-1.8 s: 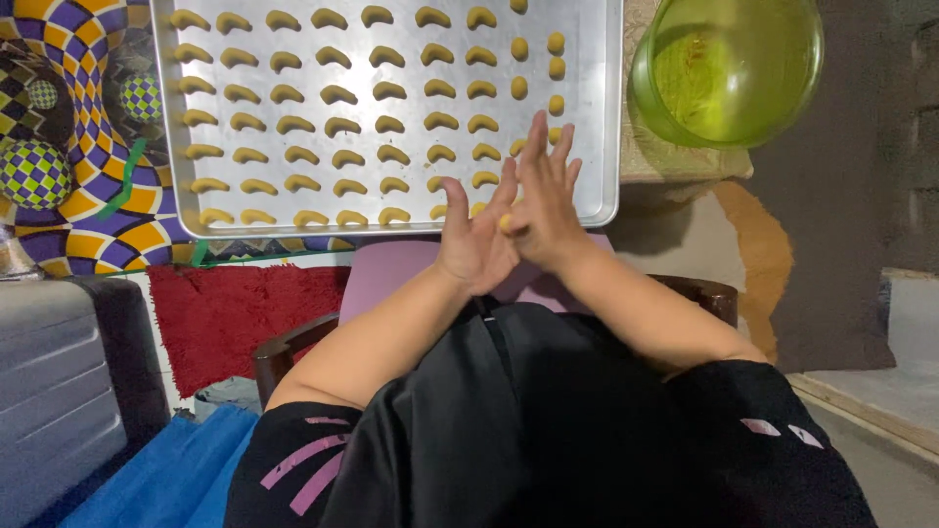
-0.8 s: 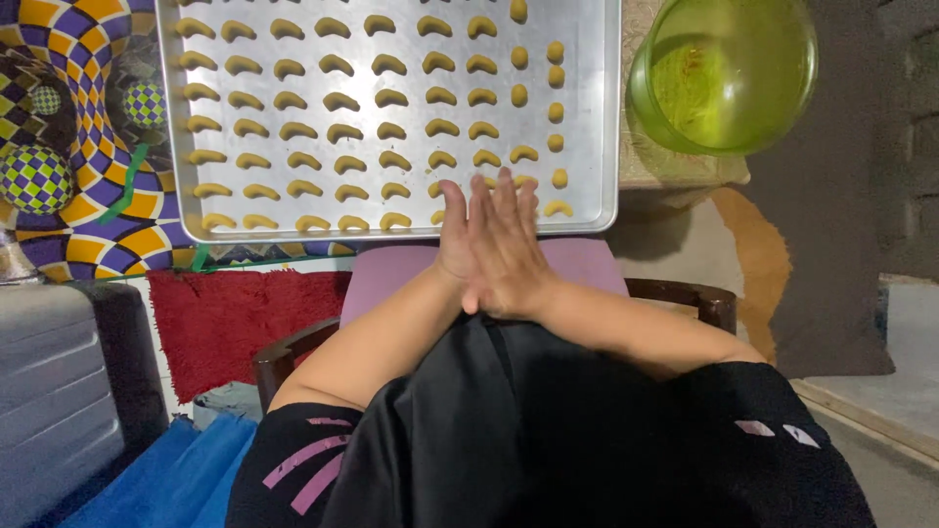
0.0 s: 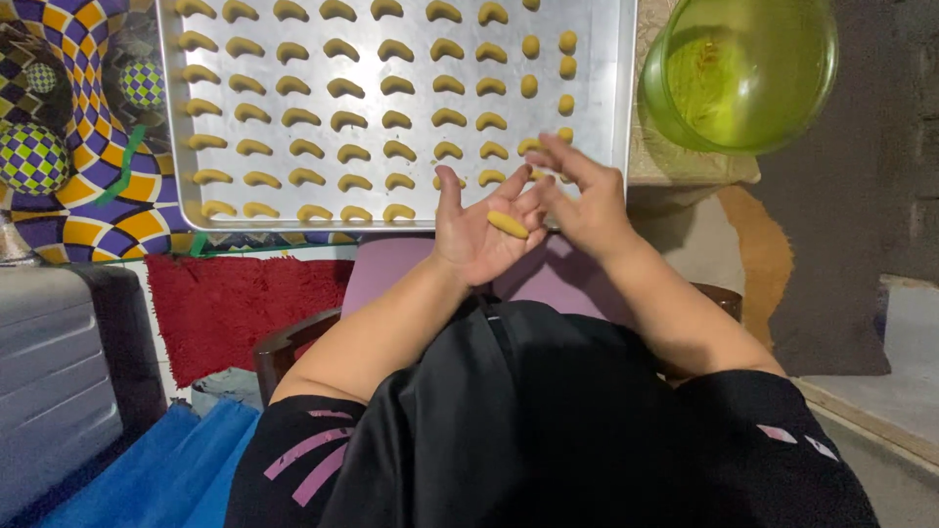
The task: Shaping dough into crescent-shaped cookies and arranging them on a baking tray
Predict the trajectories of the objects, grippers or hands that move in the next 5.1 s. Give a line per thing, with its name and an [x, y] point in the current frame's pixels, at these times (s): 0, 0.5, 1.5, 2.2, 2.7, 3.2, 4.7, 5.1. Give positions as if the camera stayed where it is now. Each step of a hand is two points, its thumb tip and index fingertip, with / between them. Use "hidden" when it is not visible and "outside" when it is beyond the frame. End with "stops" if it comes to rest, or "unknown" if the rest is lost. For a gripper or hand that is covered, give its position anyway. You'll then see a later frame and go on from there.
yellow crescent dough piece: [508, 223] [513, 226] [536, 117] stops
left hand: [433, 170]/[528, 168] [480, 163]/[498, 142] [465, 165]/[467, 154] [462, 165]/[462, 157] [462, 165]/[460, 156] [476, 180]/[473, 172] [514, 189]/[508, 183] [513, 192]/[507, 185]
right hand: [535, 185]/[537, 138] [516, 234]/[511, 215] [540, 126]/[544, 111] [547, 125]/[550, 106] [544, 131]/[546, 113] [573, 193]/[582, 173] [561, 166]/[582, 154] [563, 140]/[574, 134]

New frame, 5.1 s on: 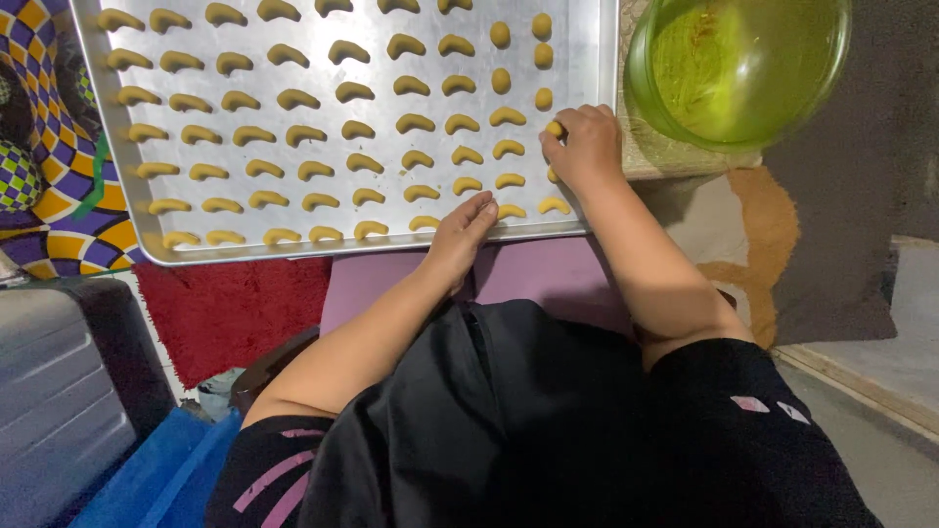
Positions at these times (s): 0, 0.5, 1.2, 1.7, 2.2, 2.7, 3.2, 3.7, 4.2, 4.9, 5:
yellow dough piece: [541, 25] [541, 25] [541, 25] [541, 25] [549, 21] [545, 16] outside outside outside [423, 122] [430, 164]
left hand: [491, 204]/[486, 191] [493, 209]/[491, 194] [491, 208]/[491, 195] [491, 206]/[492, 195] [492, 206]/[494, 197] [494, 204]/[494, 195] [484, 196]/[491, 189] [476, 188]/[486, 184] [468, 185]/[480, 180] [394, 112]/[439, 108] [401, 106]/[462, 109]
right hand: [546, 134]/[557, 127] [532, 103]/[553, 105] [531, 63]/[545, 52] [530, 33]/[564, 46] [528, 27]/[564, 38] [537, 27]/[546, 27] outside outside outside [422, 148]/[428, 126] [431, 172]/[426, 136]

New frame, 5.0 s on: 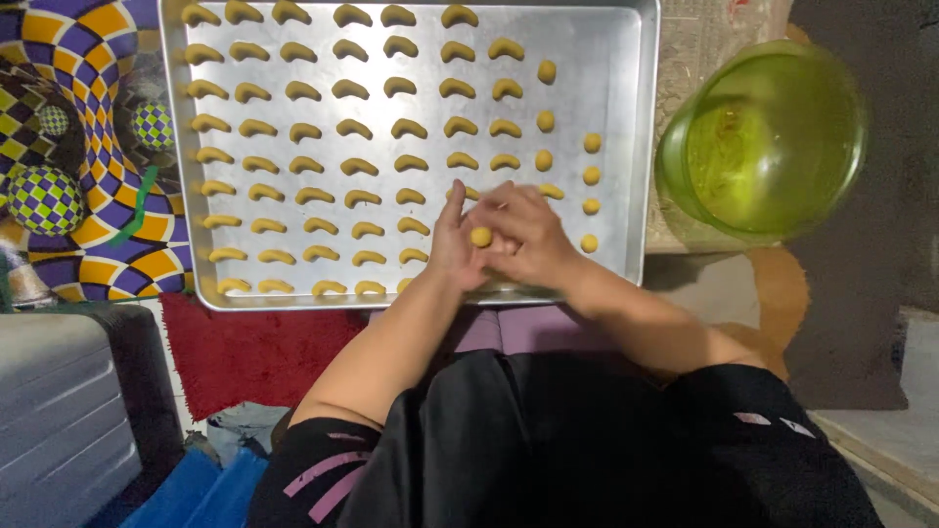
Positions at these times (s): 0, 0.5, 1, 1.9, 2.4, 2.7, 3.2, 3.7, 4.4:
yellow dough piece: [481, 236] hidden hidden hidden [515, 309] hidden hidden hidden hidden
left hand: [454, 179]/[508, 184] [457, 235]/[529, 219] [430, 235]/[518, 221] [460, 306]/[520, 225] [452, 251]/[530, 232] [440, 252]/[528, 248] [468, 293]/[531, 245] [442, 252]/[535, 222] [474, 251]/[547, 238]
right hand: [482, 244]/[478, 210] [479, 305]/[507, 197] [481, 327]/[501, 227] [476, 348]/[507, 244] [479, 313]/[520, 222] [465, 354]/[510, 249] [506, 274]/[549, 204] [473, 372]/[500, 256] [473, 362]/[499, 255]

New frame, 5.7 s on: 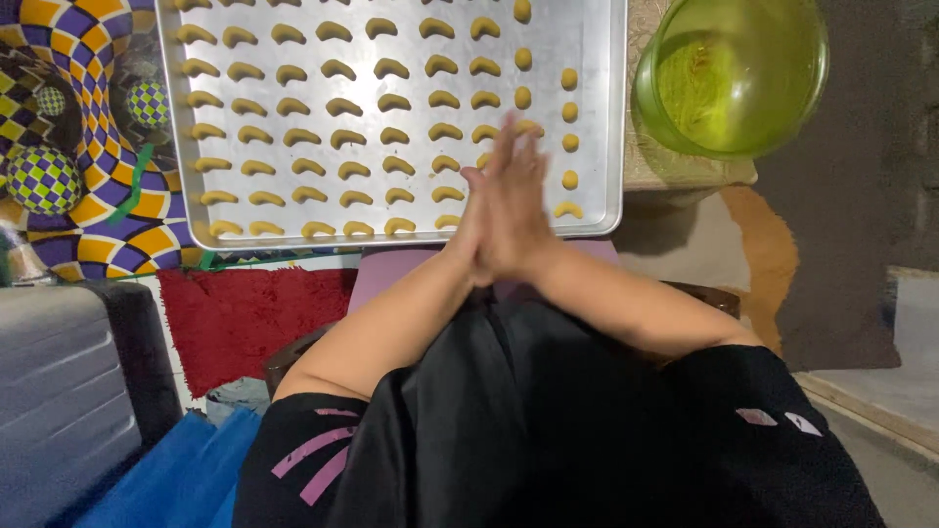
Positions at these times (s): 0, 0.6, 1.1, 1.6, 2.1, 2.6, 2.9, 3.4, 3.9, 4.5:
yellow dough piece: hidden hidden hidden hidden [492, 227] [490, 221] [486, 214] [497, 216] [495, 145] outside
left hand: [460, 204]/[522, 177] [433, 160]/[521, 142] [437, 161]/[505, 126] [427, 181]/[511, 134] [431, 176]/[500, 145] [424, 156]/[521, 136] [418, 174]/[494, 150] [479, 145]/[481, 121] [458, 91]/[460, 87] [457, 59]/[464, 65]
right hand: [475, 205]/[515, 119] [482, 210]/[504, 141] [490, 183]/[532, 108] [476, 204]/[496, 141] [470, 235]/[517, 134] [467, 221]/[510, 126] [498, 215]/[507, 171] [498, 221]/[493, 206] [493, 149]/[494, 135] outside

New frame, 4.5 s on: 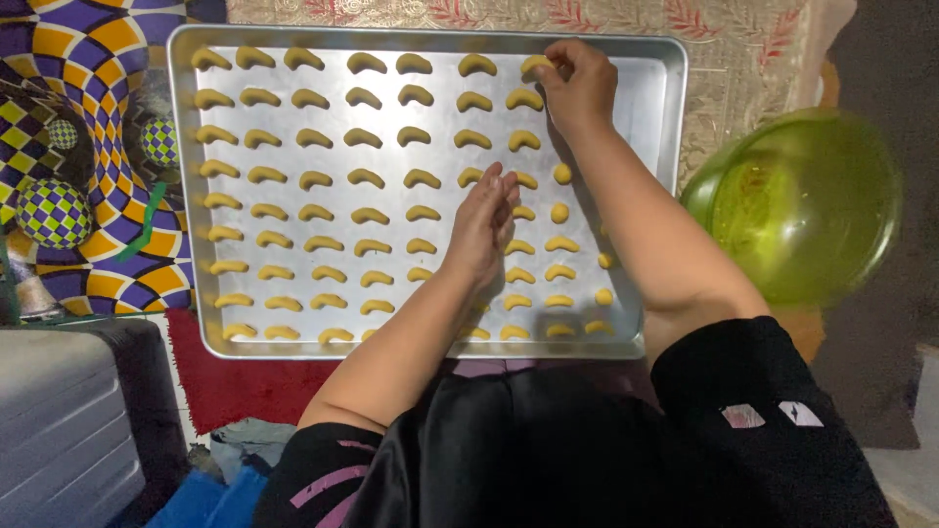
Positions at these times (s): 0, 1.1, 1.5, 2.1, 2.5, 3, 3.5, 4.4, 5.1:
left hand: [495, 179]/[499, 166] [500, 210]/[498, 192] [509, 269]/[504, 246] [517, 293]/[511, 271] [516, 287]/[510, 269] [495, 261]/[502, 248] [477, 282]/[550, 277] [483, 327]/[555, 348] [480, 333]/[572, 319]
right hand: [538, 70]/[545, 60] [570, 113]/[579, 103] [590, 248]/[595, 232] [583, 273]/[580, 263] [567, 231]/[575, 217] [551, 208]/[555, 188] [488, 403]/[501, 286] [507, 356]/[565, 273] [483, 395]/[550, 283]

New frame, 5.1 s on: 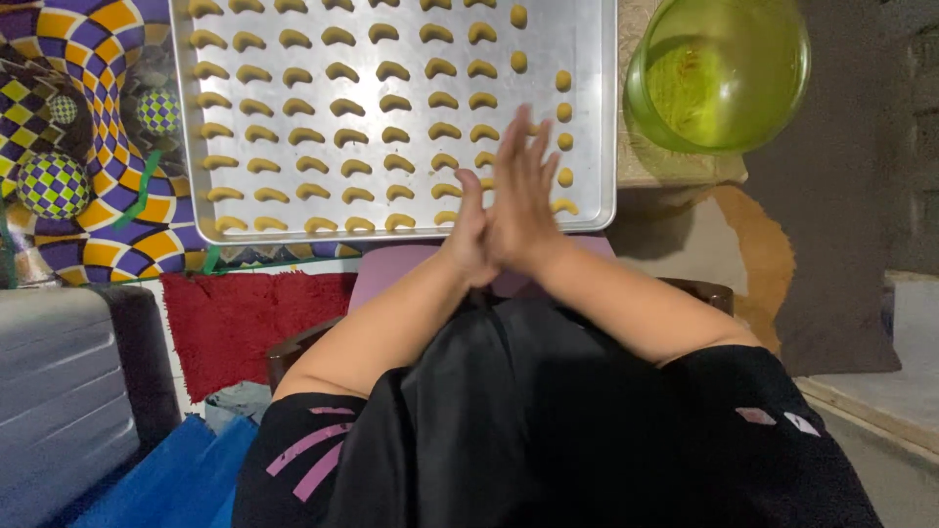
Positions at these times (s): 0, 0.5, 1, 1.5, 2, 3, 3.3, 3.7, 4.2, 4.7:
left hand: [444, 167]/[529, 171] [430, 161]/[510, 147] [449, 143]/[533, 155] [423, 134]/[479, 141] [417, 131]/[471, 137] stops
right hand: [452, 235]/[506, 133] [454, 286]/[474, 175] [485, 220]/[503, 132] [528, 150]/[531, 128] [526, 144]/[529, 130] [528, 167]/[532, 160] [526, 170]/[532, 152] [525, 196]/[530, 188] [527, 205]/[537, 189] [535, 225]/[542, 219]

